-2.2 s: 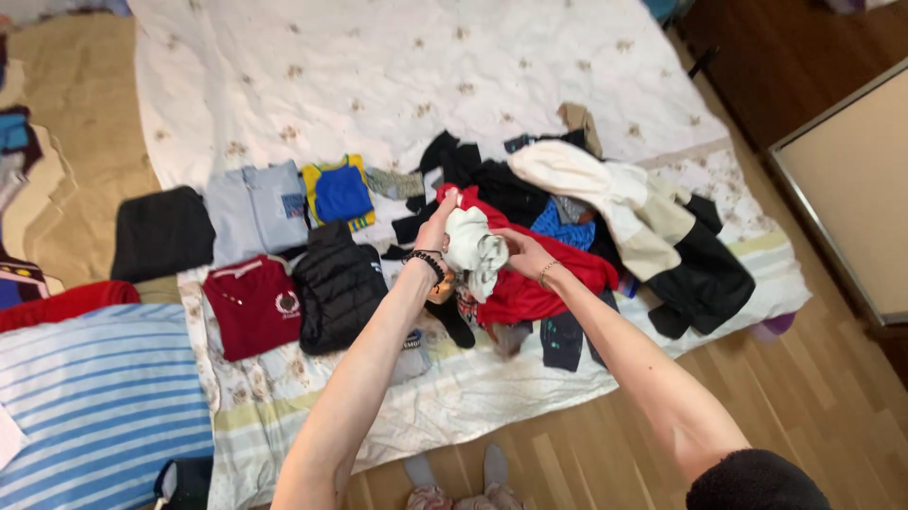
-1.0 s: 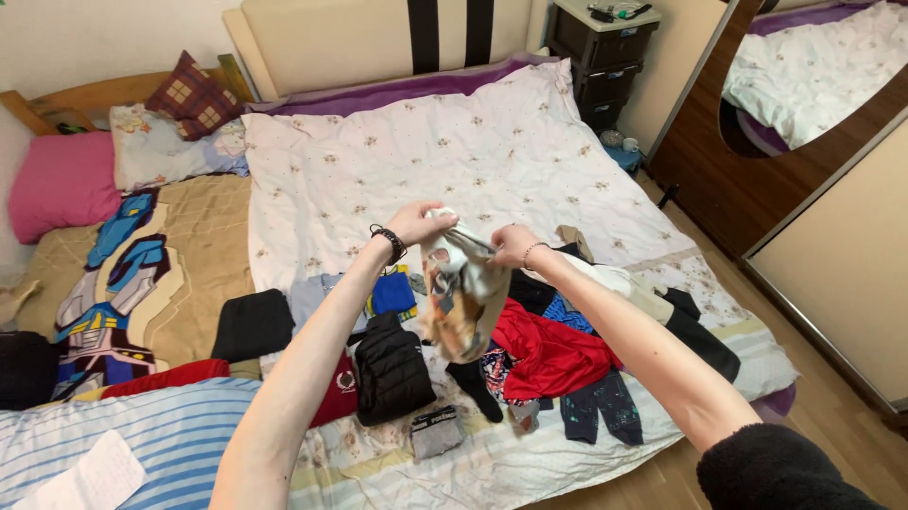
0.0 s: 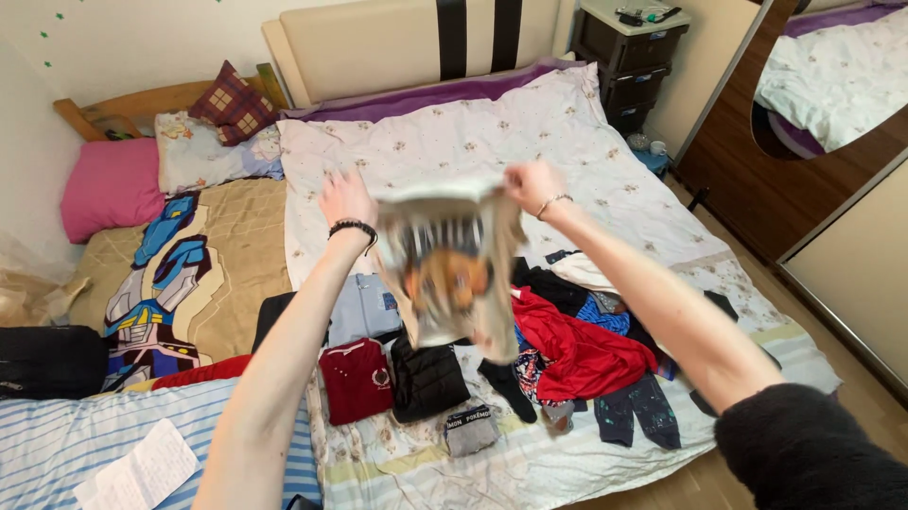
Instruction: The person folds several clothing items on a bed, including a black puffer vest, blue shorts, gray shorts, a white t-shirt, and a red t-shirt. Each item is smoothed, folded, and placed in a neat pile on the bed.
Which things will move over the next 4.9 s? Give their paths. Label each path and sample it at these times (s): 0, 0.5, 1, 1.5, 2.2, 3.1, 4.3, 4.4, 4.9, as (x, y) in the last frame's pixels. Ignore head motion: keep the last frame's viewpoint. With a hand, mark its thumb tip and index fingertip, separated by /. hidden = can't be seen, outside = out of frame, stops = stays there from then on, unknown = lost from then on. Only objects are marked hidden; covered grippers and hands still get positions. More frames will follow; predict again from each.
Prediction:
white Simba t-shirt: (447, 269) (463, 339) (460, 262) (459, 263) (433, 255) (418, 247) (422, 251) (423, 250) (416, 255)
left hand: (363, 201)/(353, 178) (390, 273)/(384, 265) (456, 238)/(444, 208) (435, 200)/(429, 205) (411, 232)/(406, 229) (415, 212)/(412, 216) (414, 201)/(412, 206) (414, 201)/(412, 207) (412, 213)/(411, 217)
right hand: (508, 184)/(511, 186) (501, 255)/(501, 253) (459, 208)/(466, 210) (445, 198)/(451, 193) (446, 207)/(445, 201) (430, 204)/(431, 209) (450, 201)/(457, 190) (446, 196)/(450, 196) (456, 195)/(473, 188)

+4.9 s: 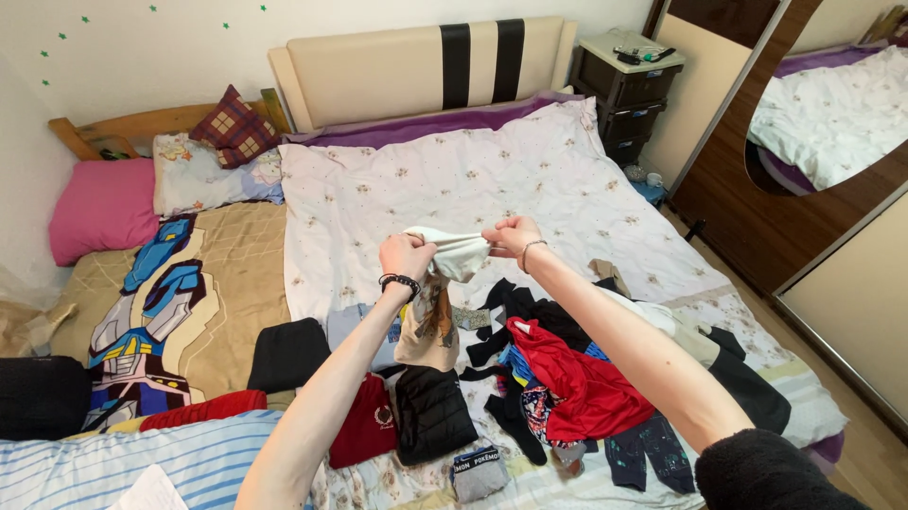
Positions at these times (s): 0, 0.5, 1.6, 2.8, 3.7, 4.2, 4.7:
white Simba t-shirt: (436, 295) (443, 298) (438, 297) (450, 282) (445, 264) (435, 237) (443, 263)
left hand: (432, 251)/(431, 255) (427, 247)/(425, 249) (427, 244)/(423, 246) (393, 226)/(385, 209) (369, 198)/(375, 189) (358, 193)/(363, 192) (416, 206)/(405, 177)
right hand: (479, 234)/(496, 227) (476, 208)/(488, 204) (490, 233)/(464, 224) (503, 203)/(503, 195) (509, 185)/(499, 178) (502, 175)/(497, 169) (494, 167)/(482, 172)

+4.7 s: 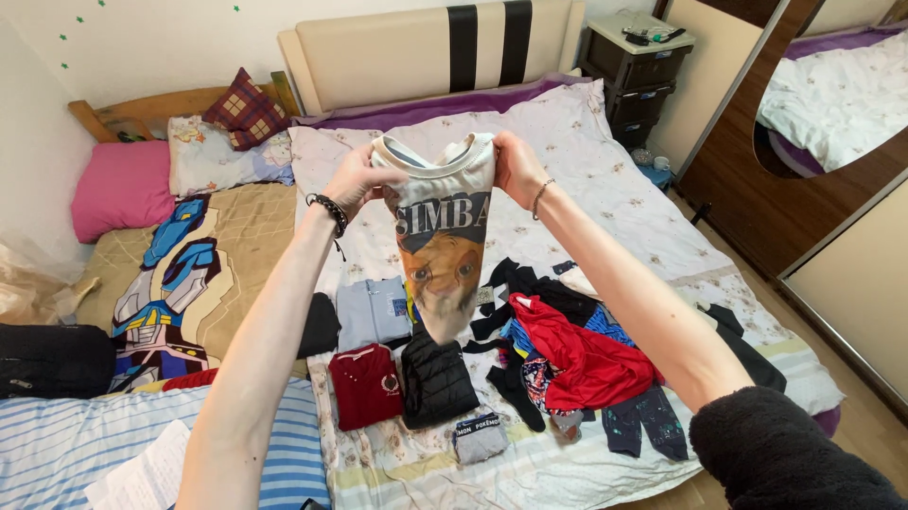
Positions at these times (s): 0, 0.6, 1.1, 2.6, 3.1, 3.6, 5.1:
white Simba t-shirt: (441, 234) (432, 250) (429, 249) (418, 343) (420, 334) (444, 376) (448, 392)
left hand: (414, 177)/(405, 150) (415, 219)/(416, 196) (413, 197)/(421, 179) (408, 323)/(411, 310) (413, 319)/(413, 308) (443, 431)/(455, 411) (442, 404)/(421, 412)
right hand: (491, 140)/(480, 146) (449, 196)/(445, 185) (444, 170)/(437, 165) (418, 302)/(418, 305) (425, 295)/(425, 297) (467, 406)/(466, 400) (460, 381)/(475, 391)

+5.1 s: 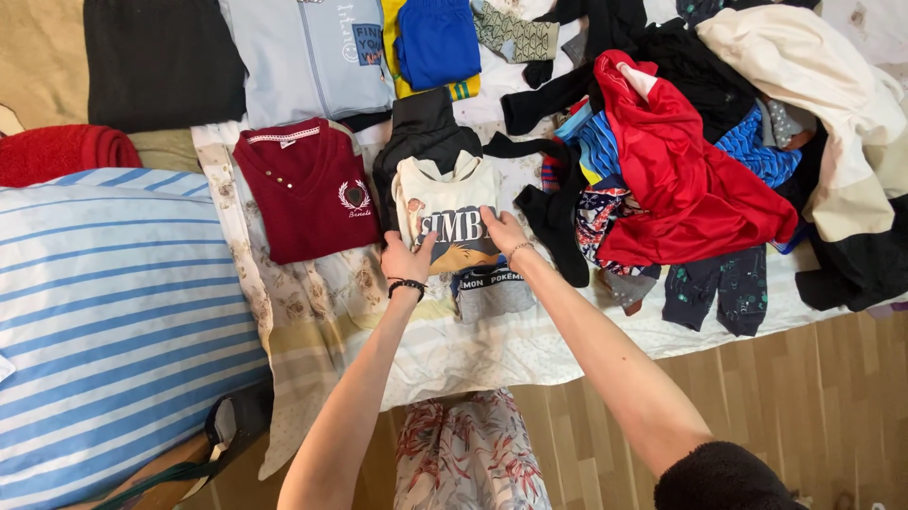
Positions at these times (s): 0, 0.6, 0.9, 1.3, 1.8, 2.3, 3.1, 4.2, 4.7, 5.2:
white Simba t-shirt: (448, 215) (405, 268) (397, 331) (407, 347) (408, 338) (407, 336) (406, 338) (424, 328) (466, 132) (444, 33)
left hand: (437, 234)/(403, 237) (378, 292)/(376, 291) (372, 358)/(372, 356) (374, 331)/(349, 311) (349, 308)/(338, 300) (377, 366)/(384, 383) (398, 347)/(380, 320) (389, 322)/(378, 320) (432, 122)/(423, 116) (411, 22)/(404, 13)
right hand: (472, 208)/(491, 217) (435, 241)/(437, 230) (417, 317)/(421, 324) (425, 311)/(441, 303) (459, 297)/(459, 302) (451, 321)/(454, 331) (412, 338)/(426, 306) (458, 303)/(453, 316) (511, 98)/(494, 123) (463, 16)/(469, 17)

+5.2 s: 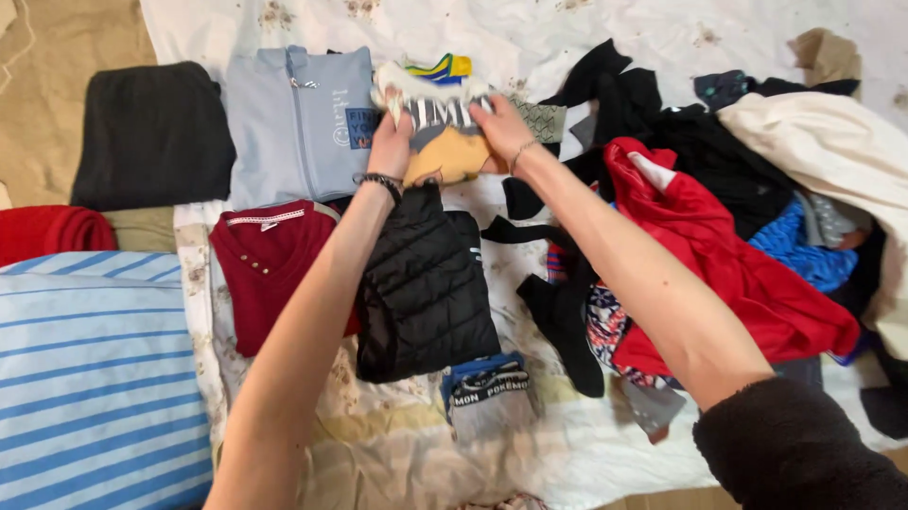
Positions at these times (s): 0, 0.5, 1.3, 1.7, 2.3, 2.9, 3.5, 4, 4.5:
red t-shirt: (717, 276) (717, 276) (680, 295) (756, 241) outside (894, 144) outside (866, 312) hidden
left hand: (405, 112)/(399, 103) (402, 141)/(371, 139) (572, 220)/(569, 205) (644, 195)/(619, 200) (817, 167)/(738, 125) outside unknown
right hand: (454, 111)/(462, 111) (453, 131)/(469, 107) (639, 187)/(648, 186) (871, 78)/(842, 85) unknown

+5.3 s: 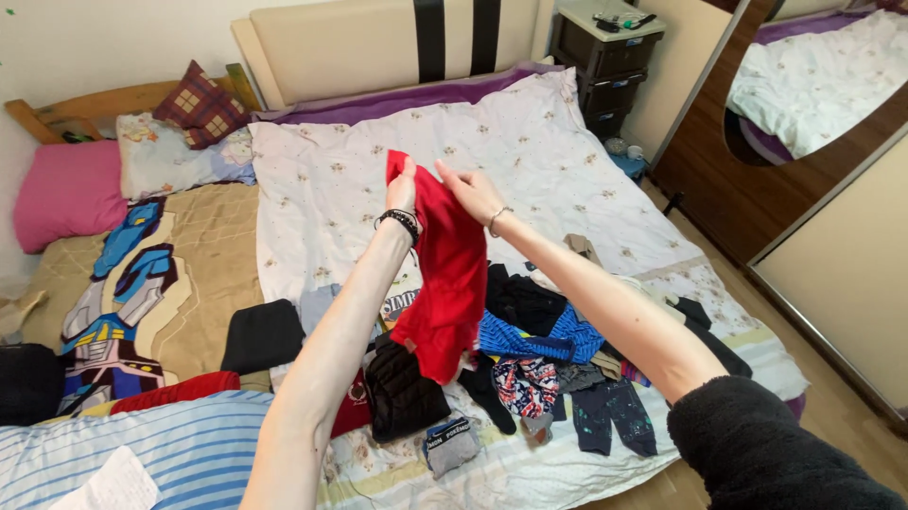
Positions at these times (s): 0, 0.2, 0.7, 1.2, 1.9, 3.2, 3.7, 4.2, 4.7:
red t-shirt: (444, 276) (446, 277) (431, 297) (435, 301) (432, 319) (451, 307) (452, 317) (432, 292) (448, 310)
left hand: (421, 151)/(414, 174) (400, 167)/(415, 173) (457, 203)/(453, 208) (427, 203)/(438, 212) (427, 218)/(431, 244) (428, 266)/(422, 270) (443, 229)/(438, 231) (424, 280)/(411, 265) (409, 251)/(407, 249)
right hand: (437, 169)/(442, 195) (428, 196)/(437, 198) (440, 183)/(439, 208) (440, 193)/(444, 200) (434, 204)/(436, 232) (474, 223)/(474, 227) (468, 283)/(472, 277) (433, 243)/(432, 244) (475, 287)/(477, 277)

